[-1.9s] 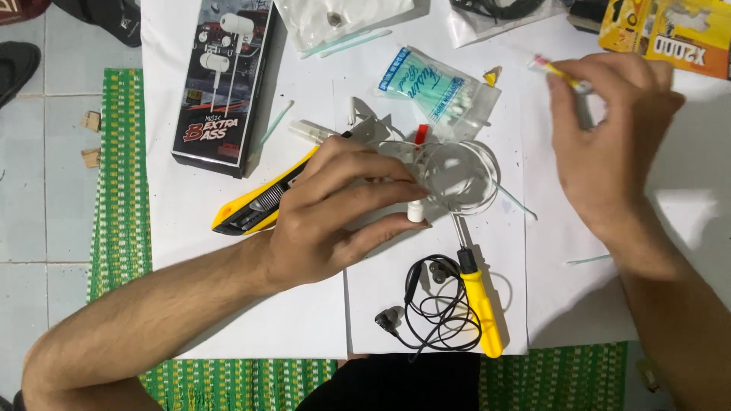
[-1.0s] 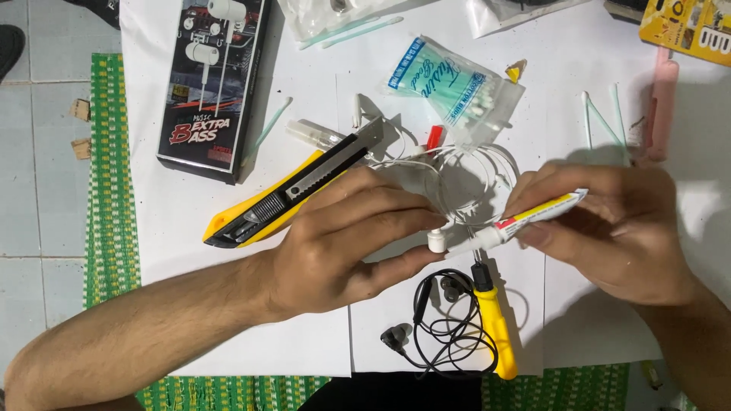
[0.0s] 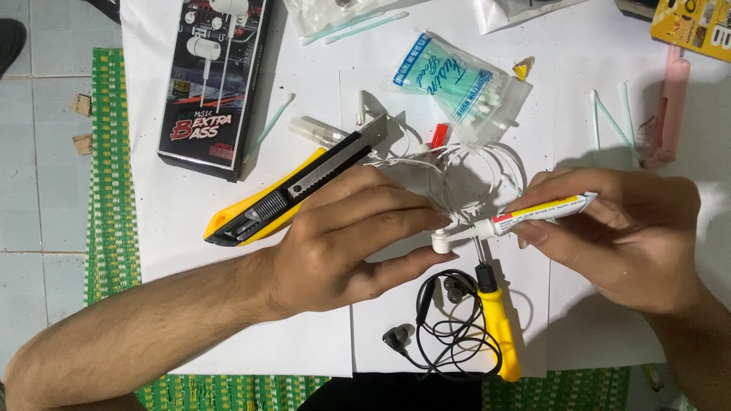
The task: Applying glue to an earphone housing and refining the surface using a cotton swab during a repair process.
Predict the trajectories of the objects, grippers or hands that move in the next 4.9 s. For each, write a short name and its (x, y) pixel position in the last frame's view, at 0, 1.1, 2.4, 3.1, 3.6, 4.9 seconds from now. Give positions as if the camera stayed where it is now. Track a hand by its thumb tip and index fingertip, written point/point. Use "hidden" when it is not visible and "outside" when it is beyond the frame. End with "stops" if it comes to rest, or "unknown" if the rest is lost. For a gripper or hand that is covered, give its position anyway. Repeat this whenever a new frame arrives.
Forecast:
small glue tube: (529, 215) (528, 217) (530, 222) (535, 219) (538, 217) (588, 173)
right hand: (523, 239)/(529, 203) (523, 240)/(527, 202) (523, 246)/(526, 204) (527, 240)/(533, 211) (533, 243)/(538, 215) (588, 202)/(585, 145)

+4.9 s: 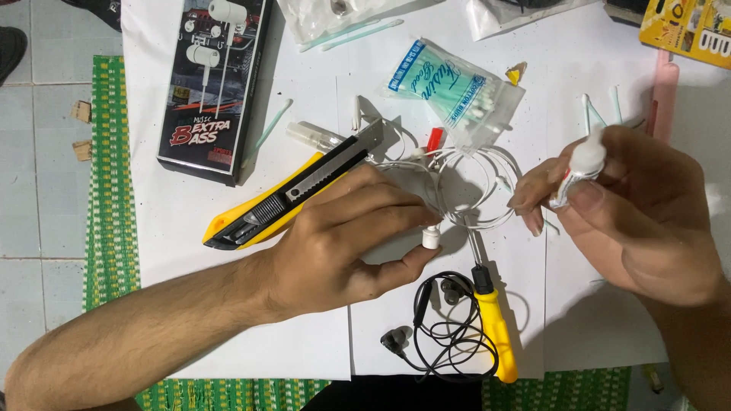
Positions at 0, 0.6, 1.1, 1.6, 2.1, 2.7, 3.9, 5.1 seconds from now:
small glue tube: (579, 171) (563, 193) (507, 237) (501, 237) (502, 235) (507, 232) (510, 237) (506, 240)
right hand: (580, 200)/(575, 144) (557, 226)/(568, 195) (508, 262)/(499, 232) (500, 262)/(485, 230) (502, 260)/(487, 226) (507, 254)/(494, 223) (515, 263)/(502, 225) (510, 267)/(498, 230)

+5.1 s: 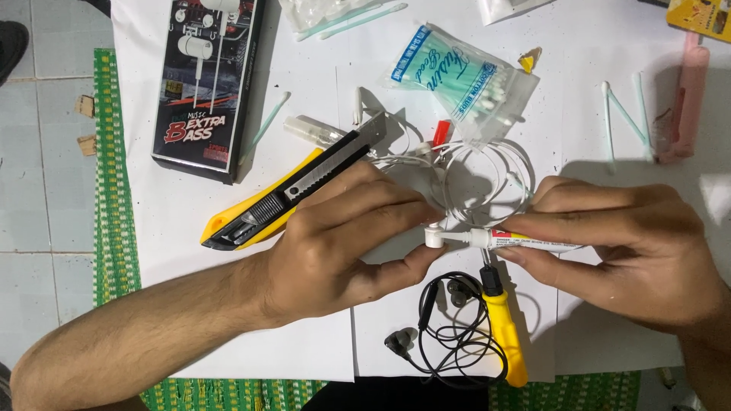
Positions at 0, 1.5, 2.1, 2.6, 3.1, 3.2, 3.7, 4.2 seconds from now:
small glue tube: (516, 240) (536, 228) (651, 61) (547, 119) stops
mint green cotton swab: (522, 186) (522, 186) (522, 186) (522, 186) (533, 196) (535, 188) (580, 143) (477, 254)
right hand: (520, 268)/(507, 228) (532, 246)/(530, 214) (627, 81)/(678, 66) (560, 126)/(601, 92) (544, 210)/(556, 201) (561, 212)/(567, 202) (587, 169)/(598, 152) (498, 263)/(493, 243)

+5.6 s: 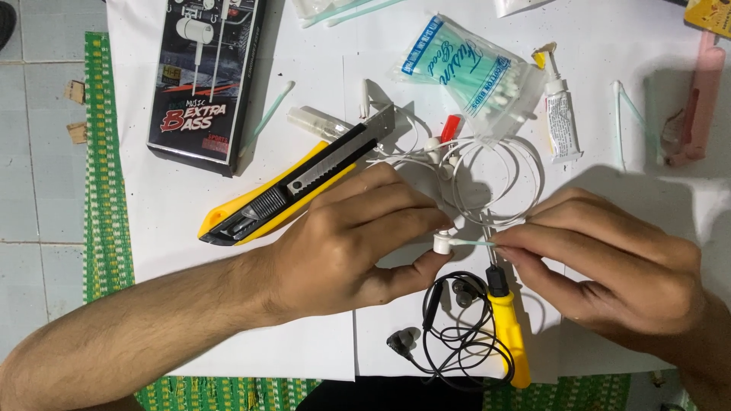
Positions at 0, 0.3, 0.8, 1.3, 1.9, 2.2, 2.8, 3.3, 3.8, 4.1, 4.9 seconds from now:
mint green cotton swab: (482, 243) (485, 242) (486, 242) (485, 245) (472, 247) (464, 247) (466, 248) (468, 251) (484, 247) (491, 249) (483, 251)
right hand: (513, 260)/(507, 236) (520, 258)/(513, 232) (520, 263)/(512, 236) (514, 260)/(509, 236) (498, 263)/(499, 242) (489, 264)/(484, 241) (491, 265)/(492, 250) (496, 268)/(499, 254) (516, 262)/(518, 238) (517, 264)/(521, 241) (502, 260)/(506, 242)

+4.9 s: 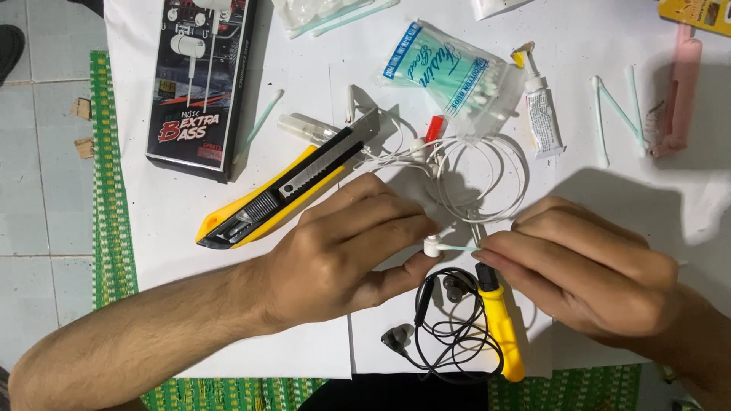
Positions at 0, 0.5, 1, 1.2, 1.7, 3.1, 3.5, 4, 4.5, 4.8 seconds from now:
mint green cotton swab: (467, 248) (453, 250) (444, 251) (447, 252) (455, 252) (473, 248) (478, 254) (473, 252) (461, 255) (467, 255)
left hand: (428, 260)/(433, 232) (431, 257)/(431, 232) (430, 244)/(429, 230) (430, 245)/(431, 229) (431, 247)/(428, 228) (437, 259)/(441, 233) (436, 262)/(440, 235) (435, 263)/(436, 236) (432, 255)/(434, 233) (432, 255)/(435, 230)
right hand: (490, 256)/(492, 238) (474, 266)/(471, 246) (460, 269)/(457, 254) (467, 273)/(460, 253) (484, 285)/(472, 259) (492, 266)/(498, 247) (496, 274)/(503, 253) (496, 270)/(499, 248) (487, 271)/(481, 251) (491, 269)/(489, 247)

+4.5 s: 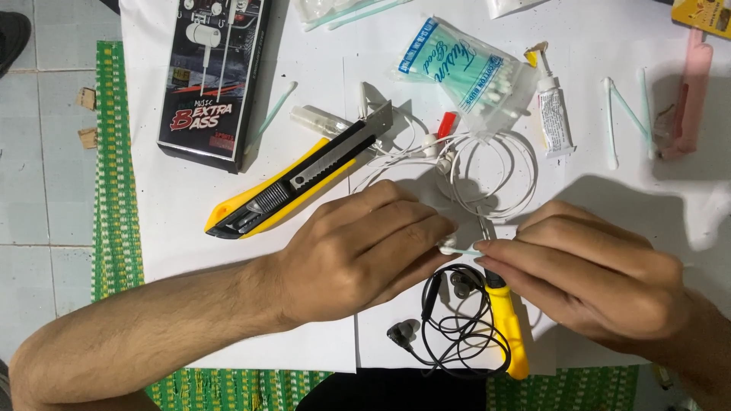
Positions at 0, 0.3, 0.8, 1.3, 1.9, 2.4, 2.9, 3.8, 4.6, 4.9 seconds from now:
white wired earphones: (448, 244) (449, 244) (448, 245) (445, 241) (446, 174) (446, 171) (451, 171) (452, 169) (442, 166) (434, 163)
mint green cotton swab: (471, 251) (477, 251) (471, 245) (470, 248) (470, 246) (482, 225) (485, 215) (511, 189) (479, 196) (477, 197)
left hand: (443, 250)/(446, 228) (443, 250)/(448, 225) (445, 249)/(448, 227) (446, 250)/(442, 229) (443, 243)/(442, 226) (441, 251)/(442, 219) (424, 239)/(435, 212) (442, 240)/(458, 215) (433, 199)/(422, 181) (417, 205)/(410, 161)
right hand: (496, 267)/(492, 248) (500, 265)/(500, 244) (495, 255)/(492, 241) (498, 263)/(491, 246) (499, 267)/(487, 242) (508, 236)/(508, 224) (510, 225)/(507, 207) (536, 210)/(527, 183) (518, 216)/(498, 195) (516, 214)/(496, 196)

